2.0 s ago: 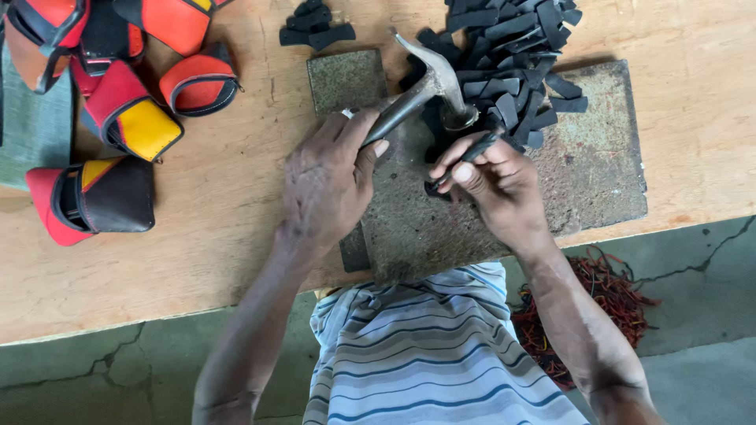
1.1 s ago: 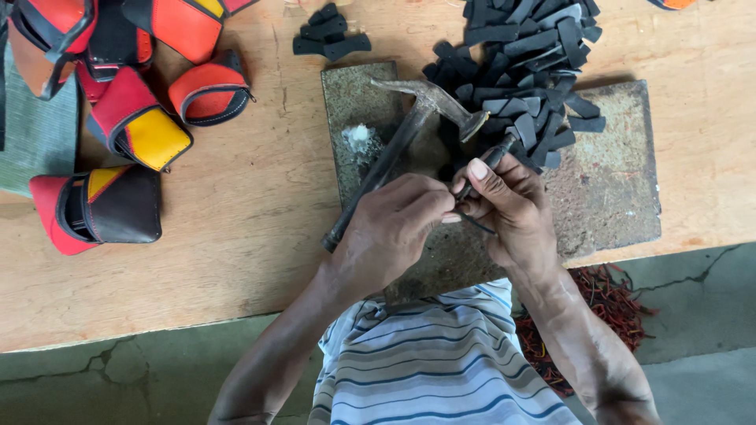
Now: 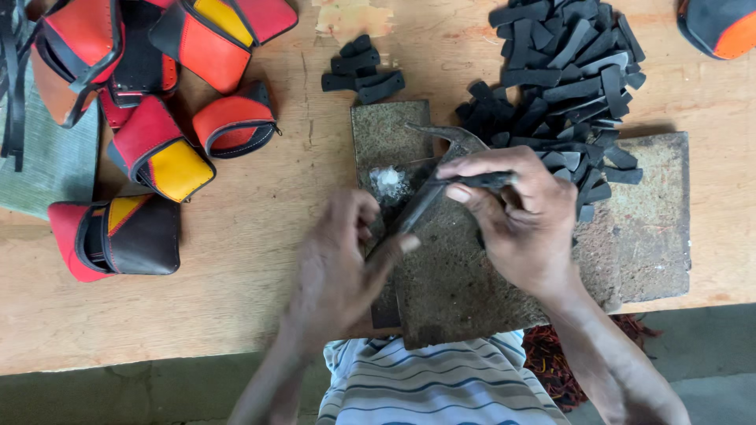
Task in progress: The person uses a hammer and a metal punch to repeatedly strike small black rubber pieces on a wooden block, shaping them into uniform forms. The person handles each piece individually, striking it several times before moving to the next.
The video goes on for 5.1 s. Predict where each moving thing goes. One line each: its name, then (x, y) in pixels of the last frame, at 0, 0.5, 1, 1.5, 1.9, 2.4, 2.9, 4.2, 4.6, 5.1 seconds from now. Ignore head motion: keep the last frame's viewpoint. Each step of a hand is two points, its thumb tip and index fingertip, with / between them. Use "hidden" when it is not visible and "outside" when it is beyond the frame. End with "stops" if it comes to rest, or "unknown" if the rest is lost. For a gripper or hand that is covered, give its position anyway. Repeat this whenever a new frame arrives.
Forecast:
metal claw hammer: (425, 196) (420, 204) (408, 219) (414, 219) (416, 185) stops
dark metal punch: (477, 179) (445, 173) (416, 191) (433, 190) (585, 214) (554, 216) (548, 214) (465, 239) (465, 245) (462, 247)
small black rubber piece: hidden hidden hidden hidden hidden (473, 234) (465, 252) (445, 255) stops
left hand: (403, 233)/(371, 216) (413, 252)/(389, 237) (414, 249)/(392, 233) (426, 253)/(397, 210) (479, 245)/(481, 223) (459, 262)/(462, 231) (457, 268)/(462, 224) (338, 224)/(337, 197) (365, 224)/(363, 220) (375, 224)/(365, 223)
right hand: (450, 189)/(464, 166) (420, 176)/(431, 162) (398, 198)/(411, 182) (413, 198)/(418, 181) (568, 213)/(571, 202) (538, 218)/(545, 207) (532, 219)/(540, 205) (452, 249)/(452, 240) (471, 248)/(449, 245) (478, 247)/(448, 249)

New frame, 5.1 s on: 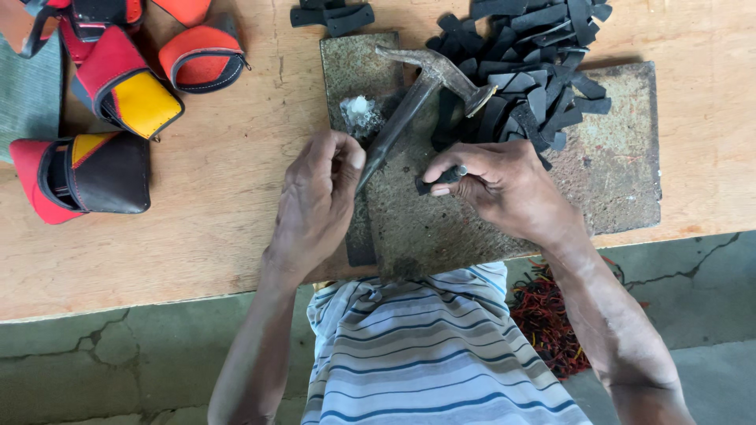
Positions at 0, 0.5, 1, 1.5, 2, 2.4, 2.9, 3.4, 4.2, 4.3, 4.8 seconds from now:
metal claw hammer: (402, 117) (404, 117) (403, 110) (402, 102) (384, 80) (376, 164) (381, 108) (373, 65) (398, 90) (397, 90) (375, 88)
dark metal punch: (448, 176) (457, 159) (441, 163) (436, 164) (439, 163) (438, 162) (438, 159) (449, 161) (454, 158) (453, 158) (443, 172)
left hand: (360, 150)/(350, 151) (367, 153)/(350, 150) (388, 161)/(357, 145) (388, 144)/(361, 133) (345, 152)/(344, 97) (281, 197)/(327, 160) (300, 154)/(335, 89) (333, 125)/(327, 55) (376, 145)/(362, 90) (377, 142)/(360, 87) (352, 144)/(341, 116)
right hand: (464, 177)/(434, 175) (449, 171)/(443, 167) (447, 179)/(428, 170) (448, 180)/(423, 167) (435, 178)/(420, 165) (437, 174)/(424, 169) (444, 176)/(425, 162) (436, 176)/(427, 166) (434, 178)/(437, 166) (433, 178)/(437, 164) (440, 183)/(426, 172)

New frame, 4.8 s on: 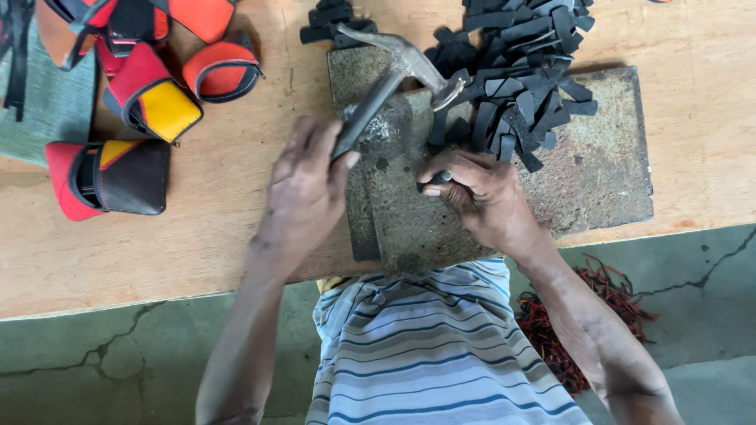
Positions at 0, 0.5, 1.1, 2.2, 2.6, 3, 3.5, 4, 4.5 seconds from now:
metal claw hammer: (373, 102) (392, 162) (365, 100) (405, 110) (405, 110) (405, 110) (405, 110) (405, 110) (390, 103)
dark metal punch: (438, 178) (442, 173) (446, 166) (473, 153) (527, 206) (524, 193) (523, 163) (481, 153) (469, 153)
small black rubber piece: hidden hidden (438, 194) (433, 163) (440, 152) (440, 152) (438, 145) (445, 168) (442, 168)
worn gray striking block: (474, 181) (474, 181) (474, 181) (474, 181) (474, 184) (462, 166) (465, 159) stops
left hand: (354, 153)/(344, 128) (332, 189)/(350, 132) (330, 139)/(323, 96) (423, 198)/(414, 160) (463, 273)/(453, 192) (431, 268)/(421, 186) (430, 164)/(431, 106) (452, 192)/(447, 107) (386, 131)/(363, 103)
right hand: (436, 190)/(422, 179) (433, 183)/(425, 173) (431, 185)/(428, 175) (452, 166)/(460, 144) (497, 200)/(520, 186) (500, 187)/(522, 178) (504, 167)/(521, 154) (461, 162)/(476, 146) (450, 164)/(462, 147)

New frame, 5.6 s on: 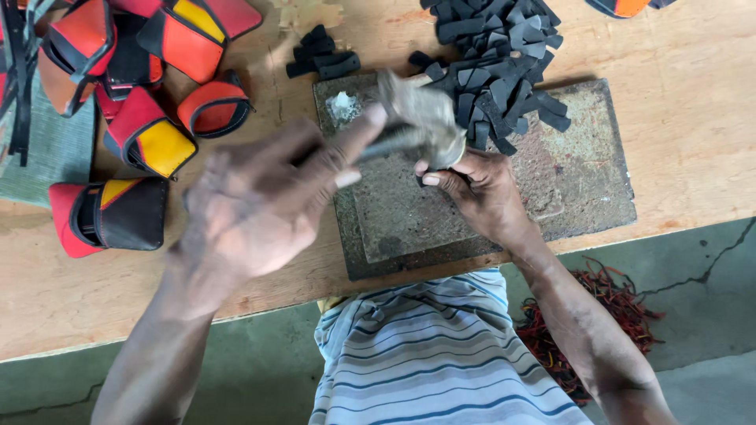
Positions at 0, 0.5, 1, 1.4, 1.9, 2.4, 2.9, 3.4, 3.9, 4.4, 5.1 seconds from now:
metal claw hammer: (380, 144) (397, 136) (375, 70) (393, 98) (373, 125) stops
dark metal punch: hidden hidden (441, 150) (460, 146) (490, 141) (501, 131) (468, 146) (492, 139) (493, 138) (482, 142) (484, 138)
small black rubber piece: (424, 181) (426, 175) (429, 170) (429, 175) (439, 175) (437, 204) (438, 160) (453, 149) (453, 147) (446, 154) (435, 164)
left hand: (342, 160)/(379, 110) (316, 155)/(339, 110) (326, 120)/(342, 61) (380, 121)/(375, 103) (416, 175)/(424, 172) (421, 177)/(429, 167) (421, 160)/(430, 150) (431, 159)/(437, 135) (431, 155)/(439, 141) (419, 159)/(425, 146) (434, 172)/(437, 153)
right hand: (426, 176)/(420, 164) (425, 177)/(420, 166) (433, 172)/(430, 163) (443, 164)/(442, 149) (474, 148)/(476, 136) (484, 136)/(487, 133) (451, 162)/(456, 162) (465, 152)/(464, 154) (467, 149)/(463, 153) (463, 156)/(455, 157) (466, 149)/(465, 162)

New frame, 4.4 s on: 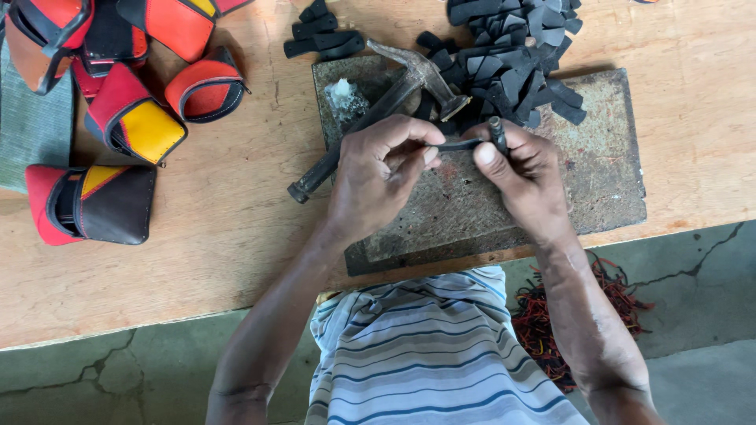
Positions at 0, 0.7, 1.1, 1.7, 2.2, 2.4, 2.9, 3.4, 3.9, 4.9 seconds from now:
metal claw hammer: (380, 110) (380, 110) (380, 110) (380, 110) (380, 110) (380, 110) (380, 110) (377, 113) (382, 108) (340, 114)
dark metal punch: (497, 135) (498, 129) (542, 117) (496, 143) (456, 154) (452, 155) (448, 157) (443, 160) (440, 156) (443, 151)
small black rubber piece: (458, 145) (446, 156) (451, 162) (443, 169) (426, 174) stops
left hand: (428, 149)/(437, 136) (445, 165)/(449, 145) (441, 164)/(446, 153) (435, 191)/(436, 142) (372, 172)/(389, 144) (339, 166)/(349, 137) (319, 161)/(329, 130) (365, 142)/(335, 126) (382, 137)/(350, 128) (326, 152)/(324, 95)
right hand: (477, 148)/(467, 149) (479, 141)/(476, 154) (525, 122)/(502, 137) (472, 155)/(475, 139) (431, 168)/(434, 156) (429, 172)/(432, 160) (429, 172)/(429, 162) (434, 173)/(428, 166) (435, 177)/(424, 160) (427, 166)/(424, 147)

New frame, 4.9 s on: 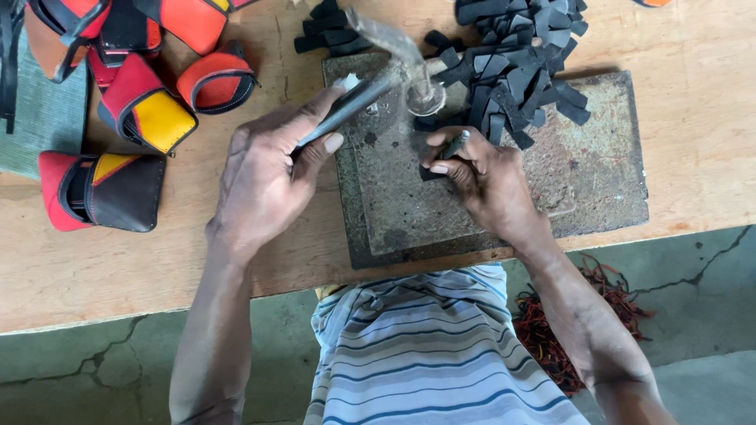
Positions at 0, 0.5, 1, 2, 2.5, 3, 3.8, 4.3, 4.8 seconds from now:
metal claw hammer: (352, 105) (344, 102) (380, 119) (402, 184) (373, 160) (367, 64) (395, 105) (389, 112) (389, 112)
dark metal punch: (452, 146) (449, 151) (446, 159) (447, 158) (448, 157) (450, 156) (488, 129) (486, 140) (510, 138)
small black rubber piece: (431, 172) (428, 173) (429, 171) hidden hidden hidden (445, 183) (449, 183) (450, 144)
left hand: (337, 142)/(338, 85) (337, 133)/(336, 78) (340, 160)/(344, 108) (329, 207)/(381, 159) (291, 179)/(345, 146) (337, 157)/(354, 109) (384, 140)/(367, 115) (436, 204)/(430, 182) (423, 169)/(428, 141)
right hand: (437, 161)/(434, 142) (435, 168)/(432, 153) (435, 168)/(431, 161) (457, 163)/(436, 162) (441, 174)/(434, 165) (450, 174)/(438, 166) (483, 134)/(472, 125) (473, 151)/(472, 136) (489, 147)/(495, 143)

